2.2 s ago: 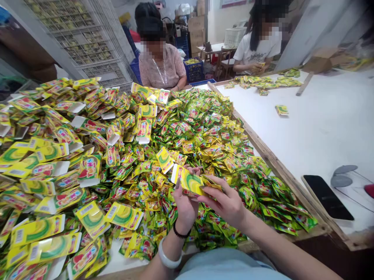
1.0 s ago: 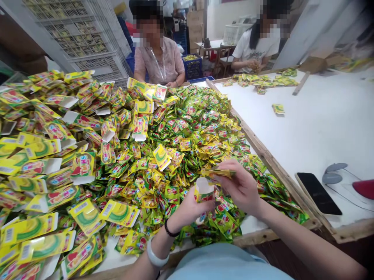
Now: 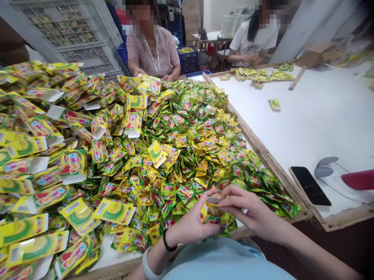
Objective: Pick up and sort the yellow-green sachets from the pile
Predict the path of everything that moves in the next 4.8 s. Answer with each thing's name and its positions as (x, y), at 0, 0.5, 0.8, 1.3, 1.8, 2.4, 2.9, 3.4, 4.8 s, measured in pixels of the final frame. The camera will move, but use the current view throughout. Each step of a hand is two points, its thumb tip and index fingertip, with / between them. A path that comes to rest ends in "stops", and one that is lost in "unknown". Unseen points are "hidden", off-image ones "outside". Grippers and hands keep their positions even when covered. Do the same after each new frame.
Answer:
yellow-green carton: (210, 210) (213, 213) (211, 210) (266, 120) (293, 109) stops
yellow-green carton: (157, 153) (157, 153) (157, 153) (157, 153) (157, 153) (157, 153) (157, 153) (157, 153) (203, 207)
bunch of yellow-green sachets: hidden hidden hidden hidden (179, 176) (181, 177) (189, 176) (210, 179) hidden
left hand: (222, 230)/(219, 192) (225, 237)/(218, 190) (222, 230)/(212, 184) (200, 196)/(196, 172) (182, 182)/(184, 176) (177, 177)/(178, 169) (189, 178)/(190, 170) (150, 159)/(161, 143) (217, 225)/(217, 211)
right hand: (225, 210)/(215, 211) (223, 216)/(215, 222) (221, 222)/(217, 227) (251, 148)/(252, 134) (214, 168)/(217, 167) (208, 175)/(202, 173) (199, 175)/(198, 172) (211, 179)/(211, 173) (218, 204)/(212, 203)

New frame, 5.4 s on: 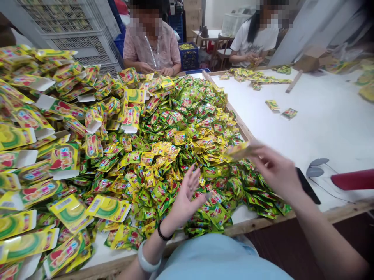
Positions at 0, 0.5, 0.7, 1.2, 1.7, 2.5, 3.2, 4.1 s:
yellow-green carton: (243, 150) (273, 101) stops
yellow-green carton: (131, 118) (131, 118) (131, 118) (131, 118) (131, 118) (199, 169) (185, 183) (204, 206)
bunch of yellow-green sachets: hidden hidden (221, 174) (208, 173) (219, 176) (204, 185) (213, 181) (206, 183)
left hand: (206, 198)/(196, 169) (198, 184)/(196, 177) (198, 176)/(198, 176) (207, 178)/(207, 177) (182, 134)/(180, 130) (174, 180)/(183, 171) (194, 193)/(195, 187) (209, 232)/(207, 213)
right hand: (249, 160)/(244, 156) (213, 178)/(215, 177) (222, 176)/(224, 180) (211, 177)/(211, 166) (222, 181)/(220, 177) (205, 188)/(201, 184) (217, 191)/(209, 182) (211, 196)/(212, 197)

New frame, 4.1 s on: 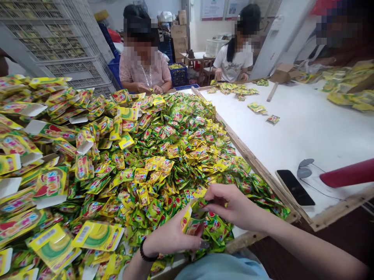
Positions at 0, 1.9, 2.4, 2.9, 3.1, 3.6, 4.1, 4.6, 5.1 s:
yellow-green carton: (194, 219) (265, 164) stops
yellow-green carton: (98, 236) (98, 236) (98, 236) (98, 236) (98, 236) (98, 236) (98, 236) (91, 239) (191, 235)
bunch of yellow-green sachets: hidden hidden hidden (222, 208) (210, 223) (190, 231) (184, 241) (206, 202) (196, 238)
right hand: (206, 207)/(208, 209) (187, 163)/(184, 153) (181, 163)/(177, 154) (224, 210)/(221, 206) (214, 227)/(212, 224) (195, 231)/(191, 217) (191, 248)/(182, 242) (209, 210)/(204, 199) (203, 242)/(193, 247)

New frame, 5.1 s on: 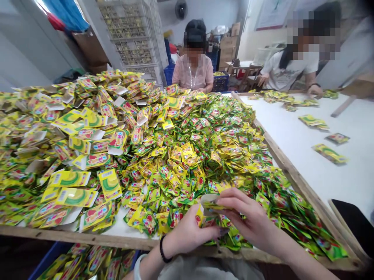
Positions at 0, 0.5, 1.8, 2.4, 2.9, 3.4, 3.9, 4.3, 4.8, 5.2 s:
yellow-green carton: (208, 212) (210, 222) (269, 150) stops
yellow-green carton: (110, 184) (110, 184) (110, 184) (110, 184) (110, 184) (110, 184) (110, 184) (110, 184) (123, 194) (198, 210)
bunch of yellow-green sachets: hidden hidden hidden (233, 177) (212, 195) (213, 193) (229, 189) (233, 192) (238, 197) (221, 196)
left hand: (224, 234)/(222, 211) (221, 237)/(225, 224) (208, 232)/(210, 216) (197, 196)/(194, 194) (202, 195)/(202, 186) (207, 200)/(212, 204) (157, 194)/(161, 178) (102, 204)/(85, 213) (131, 195)/(119, 190) (212, 224)/(210, 205)
right hand: (224, 212)/(214, 209) (224, 222)/(216, 222) (227, 197)/(220, 184) (233, 178)/(235, 177) (219, 191)/(221, 190) (219, 190)/(225, 189) (224, 194)/(226, 187) (226, 197)/(226, 196) (236, 200)/(235, 193) (219, 197)/(216, 193)

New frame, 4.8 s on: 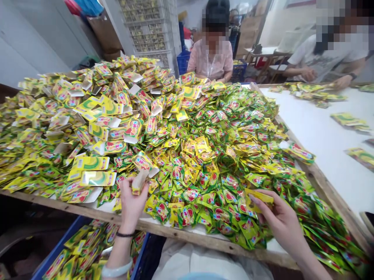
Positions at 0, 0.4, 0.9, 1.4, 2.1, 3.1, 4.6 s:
yellow-green carton: (140, 181) (215, 207) (217, 226) (221, 233) (228, 236) (320, 127) (320, 127)
bunch of yellow-green sachets: (259, 198) (248, 198) (234, 220) hidden hidden hidden hidden
bunch of yellow-green sachets: hidden hidden hidden hidden hidden (246, 179) (219, 187)
left hand: (148, 183)/(136, 177) (232, 223)/(228, 203) (233, 257)/(237, 234) (238, 266)/(232, 256) (240, 273)/(242, 226) (213, 178)/(212, 173) (211, 189)/(217, 185)
right hand: (257, 201)/(255, 193) (245, 198)/(242, 194) (250, 232)/(244, 225) (245, 228)/(240, 228) (244, 251)/(239, 255) (253, 182)/(252, 184) (224, 197)/(219, 185)

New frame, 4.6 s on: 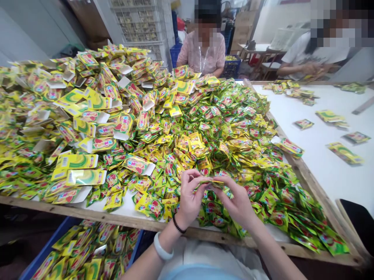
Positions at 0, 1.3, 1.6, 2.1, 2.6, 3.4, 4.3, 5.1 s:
yellow-green carton: (139, 165) (178, 189) (215, 198) (211, 205) (217, 222) (295, 159) (327, 137) (327, 137)
bunch of yellow-green sachets: (211, 181) (262, 184) (232, 184) (260, 191) hidden hidden hidden hidden
bunch of yellow-green sachets: hidden hidden hidden hidden hidden hidden (221, 181) (212, 187)
left hand: (203, 184)/(209, 179) (199, 195)/(200, 191) (237, 220)/(231, 209) (230, 230)/(228, 211) (230, 243)/(233, 214) (181, 177)/(183, 161) (183, 171)/(180, 165) (206, 184)/(212, 181)
right hand: (216, 191)/(211, 180) (257, 189)/(256, 185) (233, 190)/(233, 185) (255, 200)/(249, 194) (240, 226)/(225, 222) (280, 172)/(287, 157) (226, 186)/(229, 189) (219, 189)/(217, 195)

